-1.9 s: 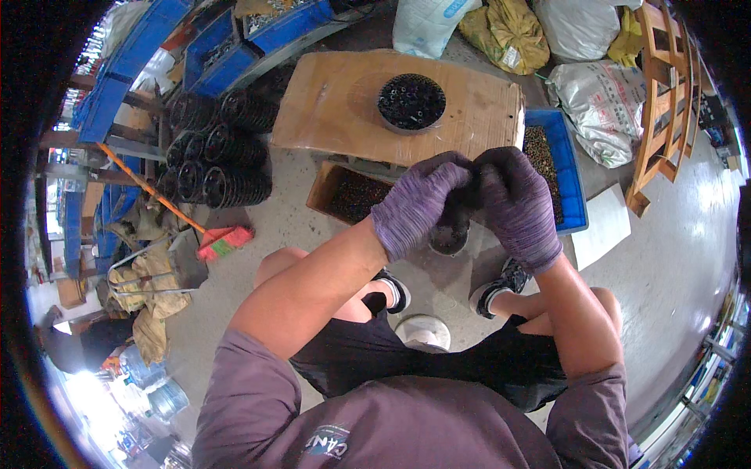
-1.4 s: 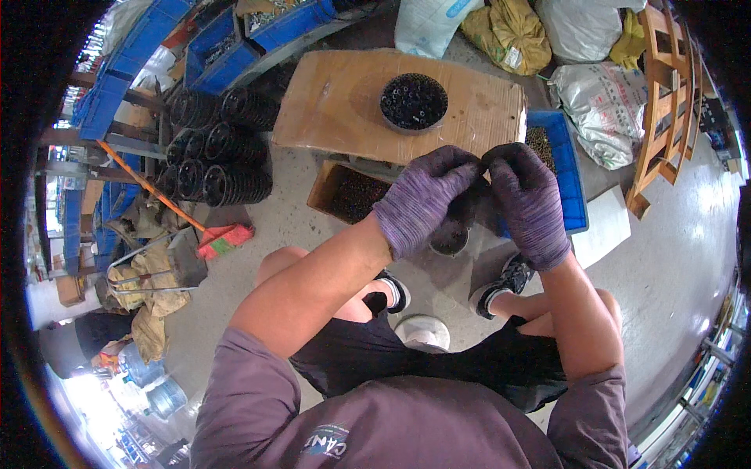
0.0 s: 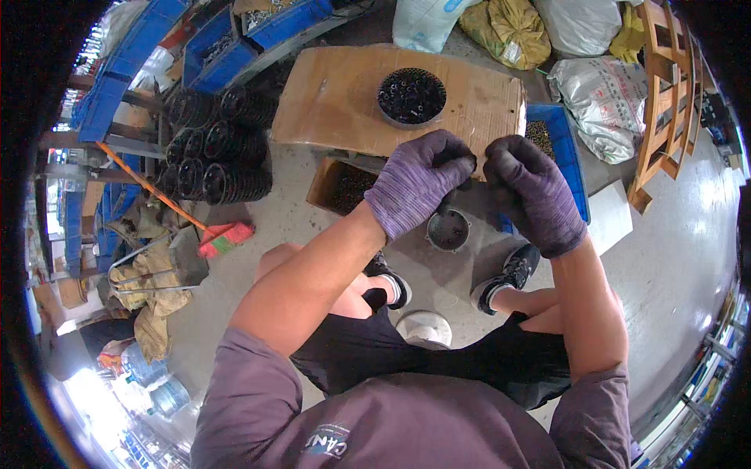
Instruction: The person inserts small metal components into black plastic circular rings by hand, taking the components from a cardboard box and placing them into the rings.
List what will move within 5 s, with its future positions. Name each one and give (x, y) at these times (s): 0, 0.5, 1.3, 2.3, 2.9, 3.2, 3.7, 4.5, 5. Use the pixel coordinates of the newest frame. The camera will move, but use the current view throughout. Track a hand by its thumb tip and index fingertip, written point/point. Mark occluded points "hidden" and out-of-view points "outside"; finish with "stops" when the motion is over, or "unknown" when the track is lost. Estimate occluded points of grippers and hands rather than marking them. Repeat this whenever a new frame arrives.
small brass component: hidden hidden hidden hidden hidden (487, 150) (469, 148) (483, 155) (481, 158)
right hand: (501, 155)/(486, 158) (493, 162)/(486, 158) (491, 160)/(484, 154) (492, 197)/(491, 188) (502, 178)/(491, 163) (493, 175)/(490, 166) (489, 163)/(477, 156) (497, 157)/(489, 149) (492, 165)/(487, 157)

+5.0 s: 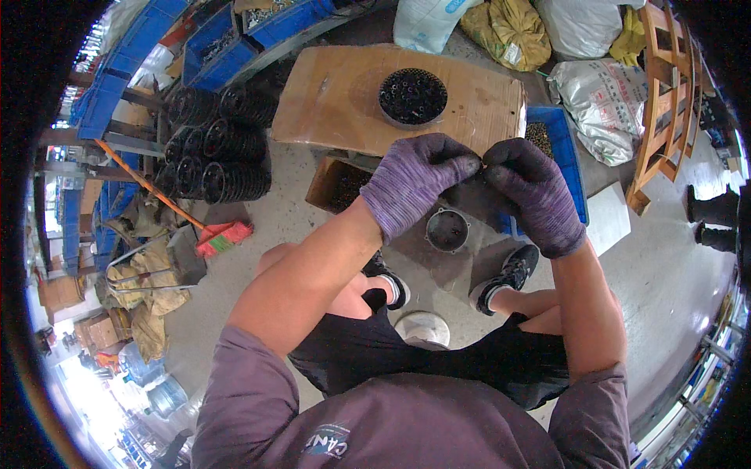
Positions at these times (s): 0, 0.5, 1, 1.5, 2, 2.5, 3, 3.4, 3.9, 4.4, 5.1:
purple work glove: (537, 193) (540, 193) (542, 190) (529, 205) (538, 200) (523, 216) (534, 212) (528, 212) (529, 209) (556, 200) (539, 205)
small brass component: (483, 165) (485, 163) (490, 148) hidden hidden hidden hidden hidden hidden hidden hidden
small black plastic rings: hidden hidden hidden hidden hidden hidden hidden (410, 97) (409, 96) (464, 149) (489, 156)
left hand: (474, 168)/(470, 161) (480, 174)/(474, 166) (482, 181)/(487, 148) (459, 167)/(457, 151) (412, 112)/(412, 99) (412, 104)/(413, 92) (414, 102)/(410, 92) (409, 94)/(400, 90) (402, 73)/(414, 80) (462, 127)/(470, 125) (479, 152)/(489, 148)
right hand: (495, 173)/(489, 164) (495, 172)/(492, 166) (502, 158)/(500, 151) (489, 194)/(485, 187) (495, 203)/(483, 187) (477, 205)/(464, 194) (490, 196)/(479, 190) (484, 201)/(472, 197) (486, 198)/(476, 192) (511, 165)/(496, 161) (497, 164)/(483, 167)

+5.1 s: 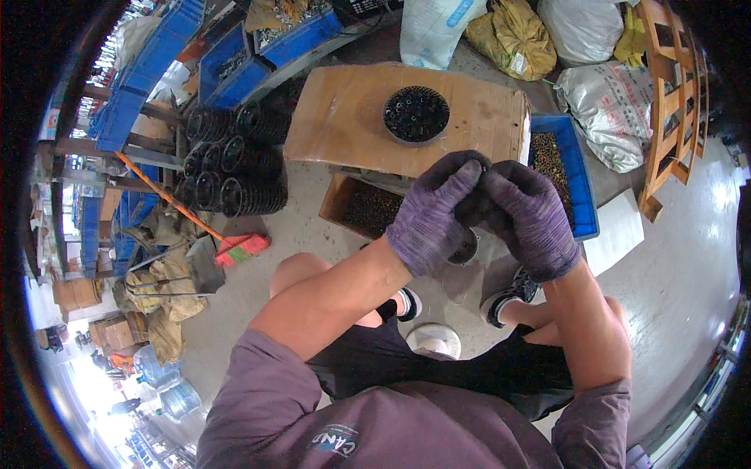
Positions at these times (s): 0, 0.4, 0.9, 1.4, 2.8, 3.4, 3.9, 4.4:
purple work glove: (533, 218) (531, 218) (539, 214) (544, 209) (529, 211) (533, 205) (517, 233) (525, 205)
small black plastic rings: (481, 171) (464, 186) (483, 179) (479, 179) (479, 172) (481, 167) hidden hidden
left hand: (470, 169)/(482, 163) (455, 161)/(473, 164) (477, 184)/(479, 174) (471, 178)/(478, 184) (473, 183)/(472, 175) (478, 192)/(479, 161) (437, 153)/(453, 155) (471, 186)/(459, 182)
right hand: (490, 179)/(477, 182) (490, 188)/(480, 187) (492, 190)/(494, 190) (500, 180)/(498, 179) (483, 184)/(482, 182) (491, 174)/(493, 164) (477, 238)/(473, 234) (505, 164)/(484, 154)

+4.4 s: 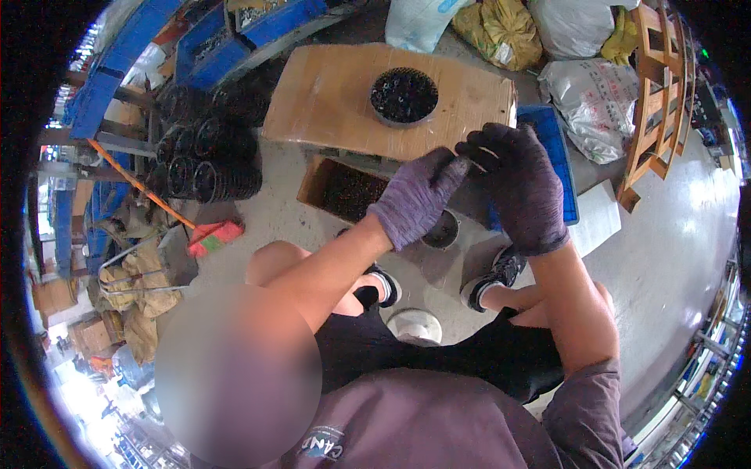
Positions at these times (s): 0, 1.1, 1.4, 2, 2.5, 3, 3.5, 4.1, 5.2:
purple work glove: (521, 188) (527, 183) (497, 185) (504, 198) (379, 122) (407, 134) (417, 134) (425, 149) (408, 148)
left hand: (465, 167)/(450, 163) (435, 109)/(442, 115) (412, 90)/(424, 105) (488, 148)/(475, 142) (339, 55)/(356, 69) (364, 68)/(376, 84) (370, 80)/(382, 88) (385, 87)/(396, 96) (368, 91)/(382, 97)
right hand: (504, 146)/(479, 136) (523, 156)/(473, 117) (465, 171)/(441, 126) (464, 172)/(457, 154) (527, 411)/(487, 384) outside unknown

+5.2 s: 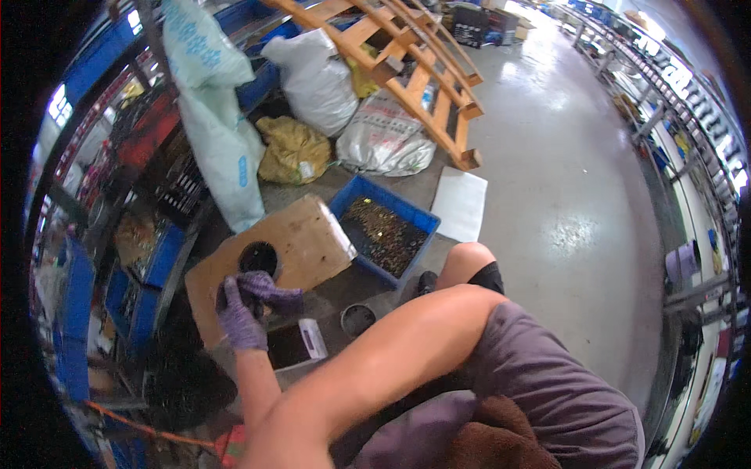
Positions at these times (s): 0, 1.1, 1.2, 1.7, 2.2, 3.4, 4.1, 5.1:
purple work glove: (270, 293) (272, 303) (277, 296) (292, 284) (296, 275) (286, 276) (304, 270) (319, 250)
left hand: (227, 281)/(238, 277) (236, 283)/(251, 283) (240, 275)/(253, 276) (257, 266)/(262, 263) (260, 253)/(264, 249) (241, 266)/(258, 261) (319, 273)/(312, 264) (353, 293)/(351, 286)
right hand: outside outside outside outside outside (314, 289)/(310, 271) (300, 260)/(311, 258) (309, 243)/(303, 242)

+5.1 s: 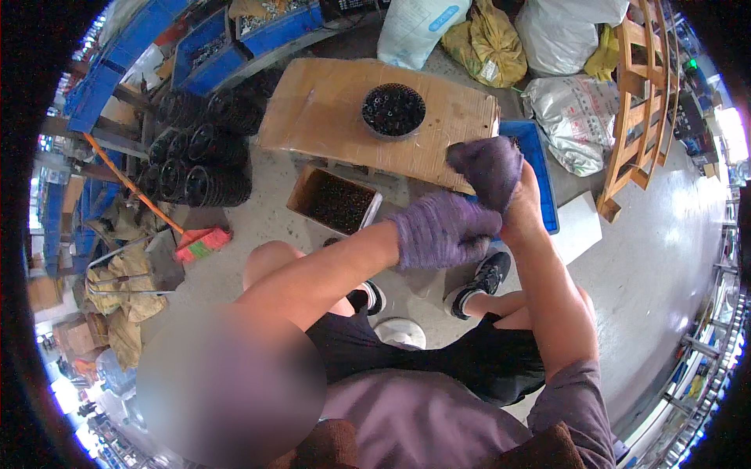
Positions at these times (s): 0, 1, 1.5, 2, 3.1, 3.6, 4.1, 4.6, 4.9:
purple work glove: (490, 170) (478, 177) (509, 228) (553, 264) (498, 166) (545, 172) (496, 229) (521, 213) (568, 211)
left hand: (482, 243)/(486, 234) (493, 278)/(496, 271) (450, 231)/(470, 216) (362, 278)/(372, 254) (480, 216)/(481, 203) (458, 182)/(464, 178) (451, 151)/(454, 160) (438, 145)/(445, 144) (459, 146)/(465, 145)
right hand: (492, 155)/(477, 143) (478, 122)/(429, 127) (591, 135)/(433, 188) (597, 165)/(518, 268) (471, 142)/(474, 115) (534, 168)/(533, 164) (497, 218)/(499, 218) (508, 196)/(505, 196) (559, 191)/(554, 187)

